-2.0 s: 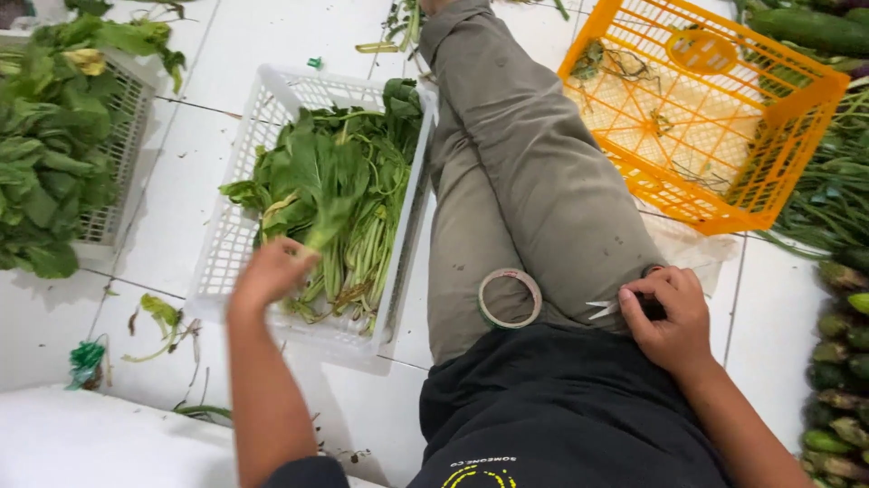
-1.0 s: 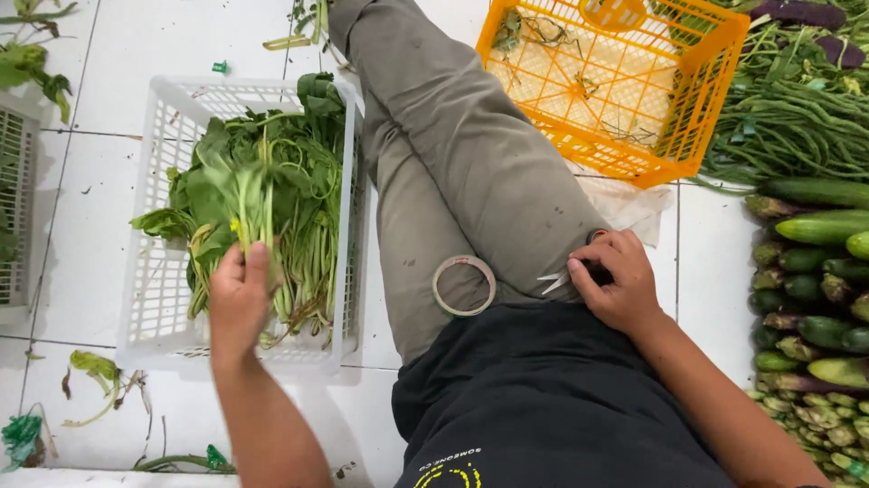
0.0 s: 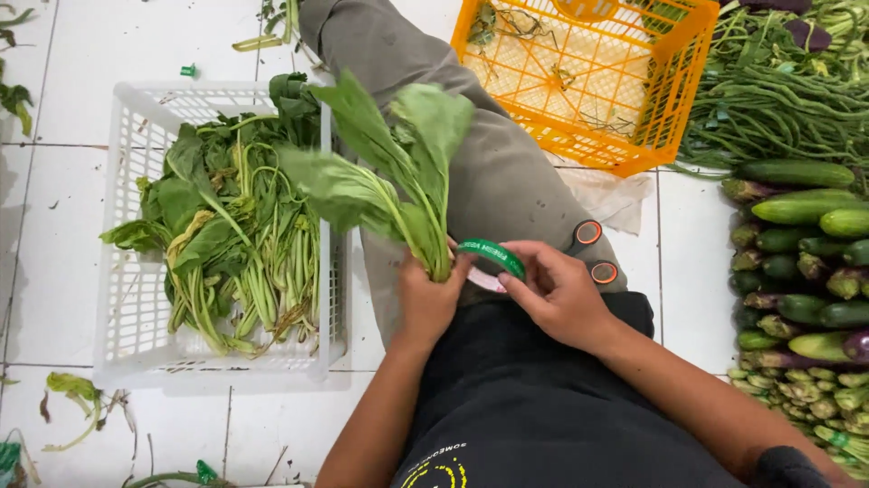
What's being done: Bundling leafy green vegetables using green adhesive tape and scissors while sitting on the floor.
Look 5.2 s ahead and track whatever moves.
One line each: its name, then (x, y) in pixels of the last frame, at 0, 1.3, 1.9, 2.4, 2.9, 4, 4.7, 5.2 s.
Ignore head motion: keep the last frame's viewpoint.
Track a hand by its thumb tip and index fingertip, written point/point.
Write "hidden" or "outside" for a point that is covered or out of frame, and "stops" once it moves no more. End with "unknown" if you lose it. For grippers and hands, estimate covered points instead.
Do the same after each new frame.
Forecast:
bunch of leafy greens: (401, 183) (408, 196) (375, 202) (408, 190) (383, 190) (277, 172) (238, 210) (238, 210)
left hand: (470, 256)/(450, 251) (469, 262)/(450, 252) (459, 267)/(441, 256) (460, 274)/(447, 265) (450, 262)/(432, 253) (357, 223)/(330, 215) (485, 290)/(475, 245) (457, 270)/(452, 249)
right hand: (504, 279)/(501, 248) (526, 287)/(515, 280) (519, 296)/(515, 283) (520, 300)/(518, 295) (514, 300)/(509, 298) stops

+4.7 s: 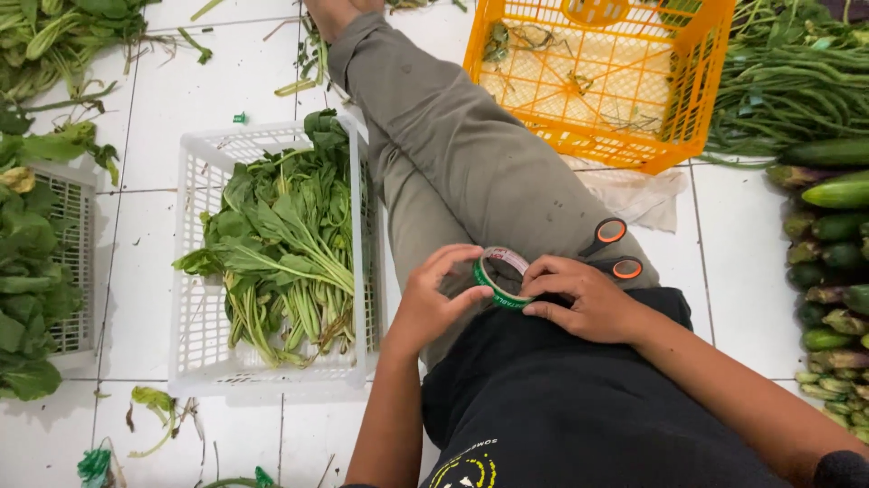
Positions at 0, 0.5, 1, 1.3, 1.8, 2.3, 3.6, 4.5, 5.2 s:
roll of green tape: (504, 278) (500, 279) (499, 279) (491, 277) (471, 297) (461, 315) (403, 318) (424, 314) (428, 312)
orange plastic crate: (593, 70) (593, 70) (593, 70) (593, 70) (593, 70) (593, 70) (593, 70) (593, 70) (568, 68)
left hand: (494, 293)/(483, 252) (470, 278)/(466, 259) (467, 279)/(466, 279) (455, 279)/(453, 282) (452, 295)/(446, 300) (444, 310)/(440, 307) (379, 312)/(378, 311) (407, 309)/(406, 306) (409, 303)/(409, 305)
right hand: (525, 304)/(515, 299) (523, 305)/(514, 299) (521, 304)/(514, 301) (528, 304)/(512, 289) (549, 267)/(541, 242) (544, 288)/(531, 267) (542, 216)/(532, 195) (564, 214)/(559, 177) (570, 149)/(574, 140)

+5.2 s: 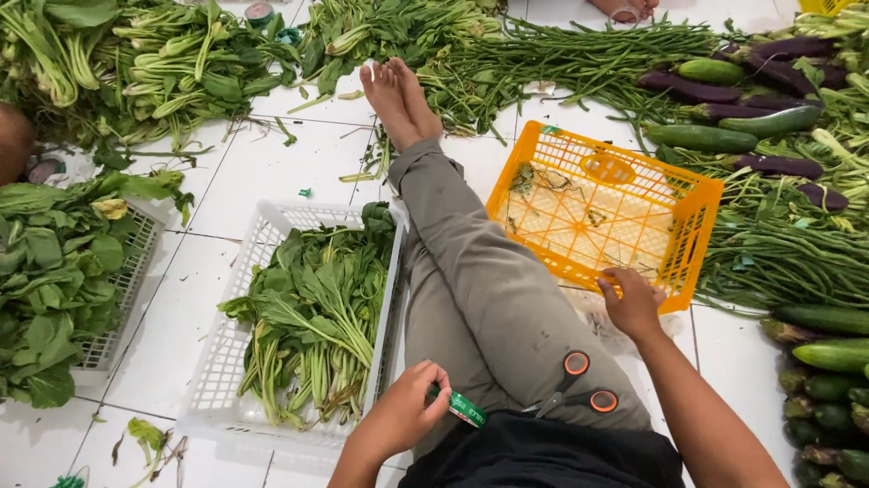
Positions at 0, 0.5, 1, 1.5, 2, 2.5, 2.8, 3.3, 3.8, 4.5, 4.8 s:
roll of green tape: (462, 407) (464, 407) (466, 405) (468, 403) (473, 395) (484, 402) (483, 401) (478, 401) (483, 399) (487, 411) (486, 411)
black and orange scissors: (566, 390) (566, 390) (566, 390) (566, 390) (576, 377) (579, 372) (578, 371) (575, 371) (592, 354) (589, 351) (600, 344)
left hand: (445, 393)/(443, 396) (448, 393)/(447, 394) (452, 391)/(450, 390) (456, 388)/(453, 388) (460, 381)/(456, 375) (464, 387)/(462, 384) (457, 385)/(452, 390) (449, 379)/(449, 380) (452, 381)/(454, 381) (453, 389)/(458, 388) (465, 382)/(453, 392)
right hand: (601, 283)/(605, 275) (595, 292)/(598, 285) (590, 296)/(597, 285) (589, 301)/(597, 275) (603, 379)/(602, 353) (589, 388)/(586, 371) (587, 387)/(583, 370) (584, 388)/(581, 371) (596, 374)/(603, 353) (602, 372)/(597, 354) (588, 363)/(596, 345)

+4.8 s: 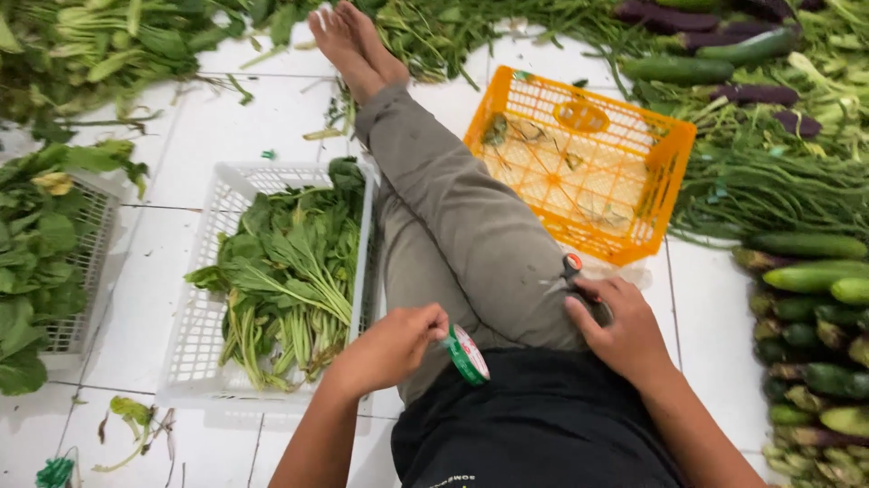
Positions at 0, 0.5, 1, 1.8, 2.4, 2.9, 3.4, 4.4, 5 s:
roll of green tape: (466, 355) (470, 354) (469, 360) (453, 369) stops
black and orange scissors: (576, 282) (570, 274) (583, 292) (511, 349) (501, 344) (496, 345) (494, 344) (509, 346) (524, 295)
left hand: (443, 330)/(433, 340) (444, 328)/(436, 342) (435, 343)/(440, 340) (432, 350)/(437, 347) (444, 341)/(441, 348) (445, 340)/(439, 350) (445, 339)/(441, 350) (437, 336)/(430, 349) (434, 333)/(442, 334)
right hand: (565, 302)/(573, 284) (590, 291)/(579, 271) (602, 318)/(581, 283) (550, 365)/(514, 337) (529, 360)/(500, 337) (521, 358)/(494, 338) (521, 359)/(495, 337) (537, 356)/(509, 338) (541, 315)/(541, 304)

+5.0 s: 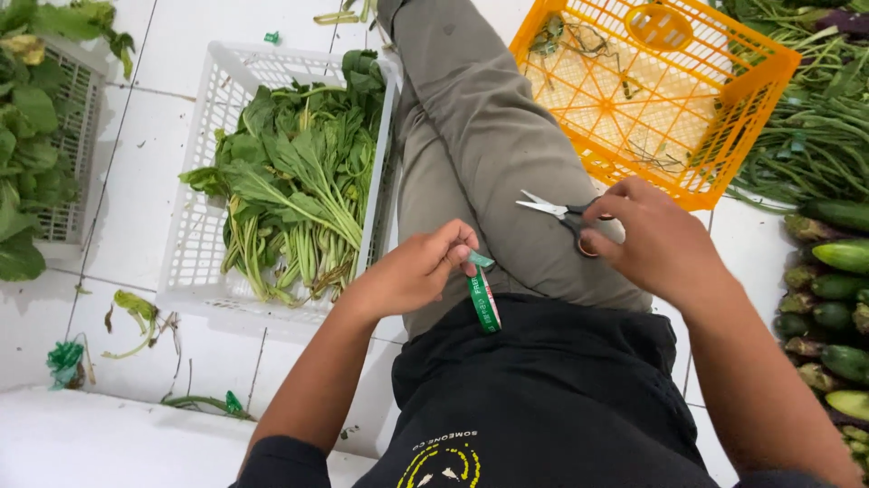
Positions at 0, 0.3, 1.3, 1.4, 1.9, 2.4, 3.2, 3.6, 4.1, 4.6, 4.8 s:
bunch of leafy greens: (295, 192) (295, 192) (295, 192) (295, 192) (290, 189) (286, 166) (534, 174) (527, 173) stops
roll of green tape: (483, 300) (492, 299) (466, 246) (465, 242) stops
short strip of green tape: (479, 259) (492, 257) (645, 224) (651, 231) (657, 249) (658, 257) (616, 255) (539, 254) (522, 254) (528, 258) (530, 259)
left hand: (461, 252)/(470, 253) (474, 243)/(480, 251) (439, 271)/(447, 251) (446, 283)/(461, 246) (352, 221)/(334, 251) (295, 182)/(307, 178) (510, 231)/(544, 237) (505, 238)/(531, 237) (504, 227)/(534, 254) (520, 240)/(537, 251) (523, 244)/(535, 247)
right hand: (585, 243)/(587, 230) (527, 274)/(523, 251) (660, 241)/(665, 234) (666, 248)/(670, 245) (673, 263)/(682, 262) (675, 269)/(682, 267) (637, 262)/(643, 246) (560, 263)/(564, 265) (537, 273)/(537, 267) (537, 271)/(543, 268) (539, 268)/(545, 265)

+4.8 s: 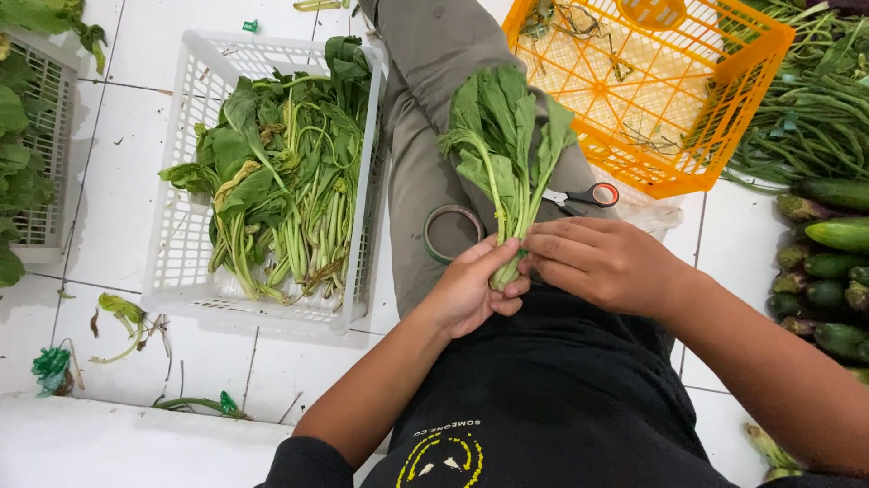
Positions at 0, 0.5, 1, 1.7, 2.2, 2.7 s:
bunch of leafy greens: (506, 165) (506, 167) (492, 169) (476, 168) (508, 174) (532, 179)
short strip of green tape: (521, 252) (518, 244) (506, 246) (499, 243) (519, 236) (532, 249)
left hand: (514, 237)/(527, 240) (506, 235)/(528, 230) (496, 238)/(513, 235) (490, 241)/(506, 223) (510, 236)/(523, 214) (527, 251)/(534, 229)
right hand: (530, 262)/(537, 259) (539, 256)/(533, 247) (531, 260)/(525, 248) (528, 249)/(516, 245) (543, 258)/(534, 224) (555, 239)/(554, 229)

